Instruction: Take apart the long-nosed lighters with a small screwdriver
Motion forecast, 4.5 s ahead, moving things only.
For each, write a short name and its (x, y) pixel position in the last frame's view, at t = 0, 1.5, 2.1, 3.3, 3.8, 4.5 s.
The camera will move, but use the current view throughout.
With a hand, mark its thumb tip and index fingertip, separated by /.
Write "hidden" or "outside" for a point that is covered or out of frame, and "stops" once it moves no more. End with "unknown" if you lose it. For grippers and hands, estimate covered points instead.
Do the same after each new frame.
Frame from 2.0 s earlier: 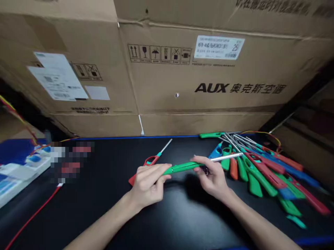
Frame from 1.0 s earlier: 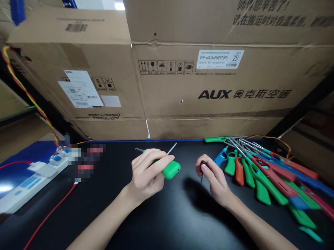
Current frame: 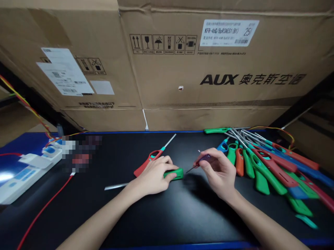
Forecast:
green long-nosed lighter: (168, 175) (174, 176) stops
small dark-handled screwdriver: (198, 162) (189, 161) (188, 160) (192, 161) stops
left hand: (176, 173)/(181, 172) (179, 179)/(184, 171) (179, 178)/(184, 172) (182, 181)/(186, 171) stops
right hand: (200, 162)/(202, 156) (188, 158)/(189, 150) (188, 154)/(184, 152) (196, 155)/(186, 151) (195, 155)/(189, 150) (192, 161)/(187, 154)

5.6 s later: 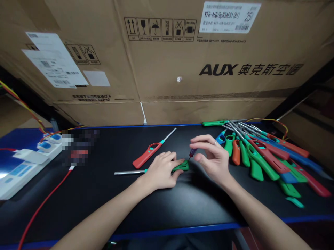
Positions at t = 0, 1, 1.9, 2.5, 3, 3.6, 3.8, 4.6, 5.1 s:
green long-nosed lighter: (175, 167) (175, 168) (173, 167) (175, 173) (175, 172) (175, 173) (175, 173) (134, 150) (175, 152)
small dark-handled screwdriver: (192, 153) (200, 145) (209, 156) (213, 163) (218, 170) (214, 172) (209, 166) hidden hidden
red long-nosed lighter: (149, 153) (149, 153) (149, 153) (149, 153) (149, 153) (149, 153) (149, 153) (154, 148) (180, 165)
left hand: (182, 172)/(185, 163) (182, 171)/(185, 162) (182, 172)/(180, 166) (180, 178)/(181, 176) (180, 178)/(182, 174) (180, 179)/(180, 176) (179, 180)/(179, 177) (149, 148)/(151, 147) (177, 154)/(176, 152)
right hand: (192, 154)/(190, 148) (206, 144)/(204, 135) (185, 163)/(187, 164) (192, 171)/(191, 173) (187, 173)/(192, 175) (187, 172)/(191, 174) (188, 174)/(191, 176) (198, 144)/(200, 146) (204, 134)/(205, 135)

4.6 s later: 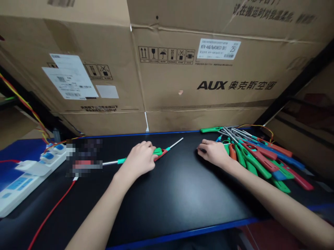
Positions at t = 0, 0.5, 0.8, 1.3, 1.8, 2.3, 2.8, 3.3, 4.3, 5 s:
green long-nosed lighter: (141, 157) (179, 157) (162, 158) (177, 167) (177, 167) (175, 168) (161, 162) (171, 165) (179, 182) (176, 182)
small dark-handled screwdriver: hidden hidden (215, 161) hidden hidden hidden (186, 153) (192, 154) stops
red long-nosed lighter: (161, 153) (186, 169) (187, 171) (199, 161) (210, 147) (219, 155) stops
left hand: (155, 155)/(156, 153) (181, 159)/(180, 157) (173, 160)/(176, 157) (176, 176)/(189, 179) (172, 176)/(187, 180) (179, 163)/(168, 163) (164, 164)/(162, 159) (171, 147)/(175, 153) (189, 159)/(193, 172) (191, 162)/(191, 176)
right hand: (200, 149)/(201, 151) (205, 139)/(205, 140) (187, 159)/(189, 161) (193, 148)/(195, 148) (198, 150)/(200, 151) (191, 150)/(188, 151) (188, 166)/(184, 167) (175, 175)/(175, 172) (195, 151)/(187, 157) (225, 125)/(215, 131)

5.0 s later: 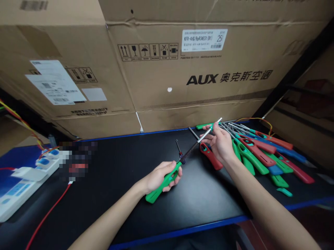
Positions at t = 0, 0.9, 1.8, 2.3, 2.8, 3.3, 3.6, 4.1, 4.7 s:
green long-nosed lighter: (165, 182) (156, 172) (140, 163) stops
small teal plastic collar: hidden hidden (205, 130) (183, 143) stops
left hand: (180, 161)/(181, 175) (168, 160)/(170, 170) (160, 154)/(161, 161) (167, 156)/(167, 156) (162, 152)/(163, 154) (164, 155)/(165, 156) stops
right hand: (215, 121)/(206, 128) (209, 125)/(208, 129) (207, 129)/(207, 131) (183, 149)/(179, 141) (191, 146)/(190, 146) (191, 147)/(189, 147) (191, 148)/(188, 147) (191, 149)/(188, 149) (190, 151)/(184, 151)

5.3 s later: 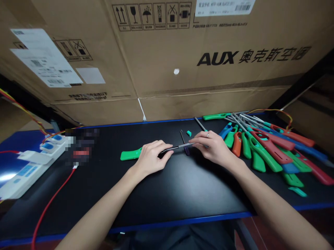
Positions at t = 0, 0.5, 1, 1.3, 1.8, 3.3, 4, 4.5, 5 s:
green long-nosed lighter: (142, 152) (140, 152) (147, 152) (151, 155) (158, 154) (173, 160) (170, 170) (167, 162) (167, 155)
green lighter casing half: hidden hidden hidden hidden hidden hidden (157, 148) (146, 154) (146, 154)
left hand: (172, 151)/(173, 148) (172, 150)/(174, 151) (167, 155)/(167, 149) (171, 155)/(173, 157) (169, 156)/(170, 153) (179, 154)/(178, 160) (168, 151)/(164, 149) (174, 162)/(174, 159) (168, 155)/(171, 156)
right hand: (195, 143)/(190, 144) (192, 149)/(185, 146) (193, 147)/(186, 145) (187, 153)/(181, 151) (187, 152)/(181, 150) (176, 151)/(175, 155) (176, 156)/(179, 162) (190, 150)/(187, 146) (190, 151)/(186, 149)

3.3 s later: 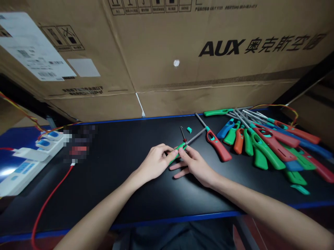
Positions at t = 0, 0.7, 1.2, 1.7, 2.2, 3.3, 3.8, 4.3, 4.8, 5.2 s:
green long-nosed lighter: (172, 157) (169, 167) (166, 159) (166, 152) (160, 157) (159, 157) (157, 159) (157, 157) (162, 156) (162, 155)
green lighter casing half: hidden (156, 144) (143, 150) stops
left hand: (178, 151)/(177, 157) (167, 148)/(163, 146) (173, 159)/(173, 156) (167, 152)/(170, 153) (179, 153)/(181, 150) (175, 151)/(179, 151) (178, 153)/(178, 151) (177, 153)/(178, 152) (172, 153)/(175, 156) (174, 152)/(176, 153)
right hand: (175, 148)/(174, 152) (175, 153)/(178, 159) (190, 147)/(187, 142) (189, 148)/(185, 146) (189, 150)/(184, 149) (188, 148)/(185, 148) (187, 149)/(184, 151) (186, 150)/(182, 151) stops

